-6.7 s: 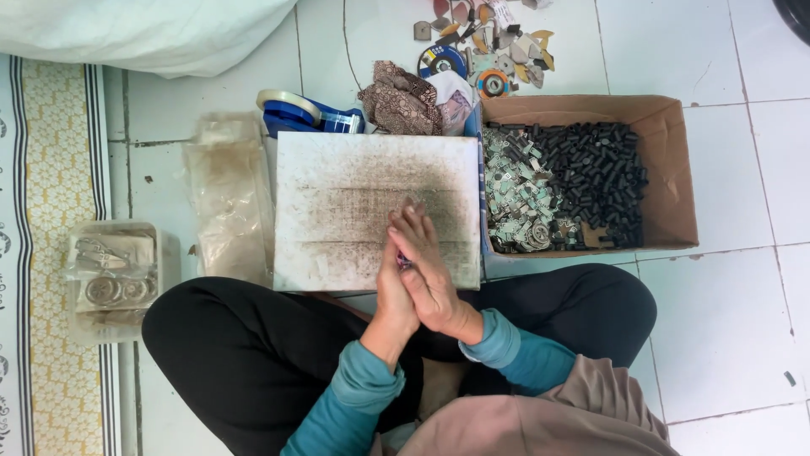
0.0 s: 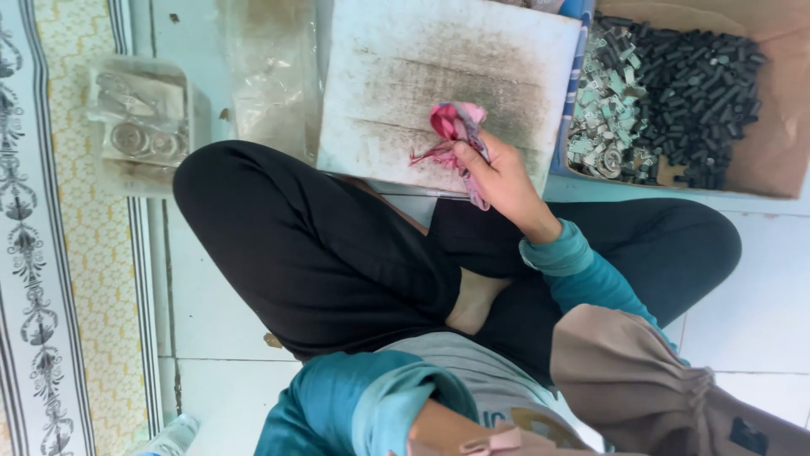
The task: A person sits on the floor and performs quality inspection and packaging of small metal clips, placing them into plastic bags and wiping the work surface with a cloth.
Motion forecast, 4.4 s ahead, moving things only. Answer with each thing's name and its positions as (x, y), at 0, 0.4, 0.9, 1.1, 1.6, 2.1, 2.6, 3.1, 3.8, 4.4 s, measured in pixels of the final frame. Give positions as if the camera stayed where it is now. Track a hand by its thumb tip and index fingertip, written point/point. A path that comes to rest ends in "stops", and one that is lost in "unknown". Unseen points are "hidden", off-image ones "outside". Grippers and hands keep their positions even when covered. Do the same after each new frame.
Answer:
pink and red cloth: (458, 142) (469, 120) (429, 177) (479, 152) (459, 155) (446, 187) (530, 105) (507, 109) (503, 117) (490, 107)
left hand: outside (432, 280)/(413, 284) (430, 126)/(488, 105) (459, 151)/(500, 141) (431, 136)/(487, 128) (426, 136)/(492, 126) (422, 133)/(511, 125) (433, 139)/(505, 138) (451, 147)/(517, 151) (422, 138)/(490, 138)
right hand: (452, 147)/(455, 159) (507, 99)/(474, 105) (427, 197)/(420, 145) (472, 136)/(479, 85) (459, 154)/(455, 110) (402, 252)/(395, 208) (553, 116)/(551, 96) (501, 155)/(515, 114) (539, 117)/(520, 152) (486, 141)/(482, 129)

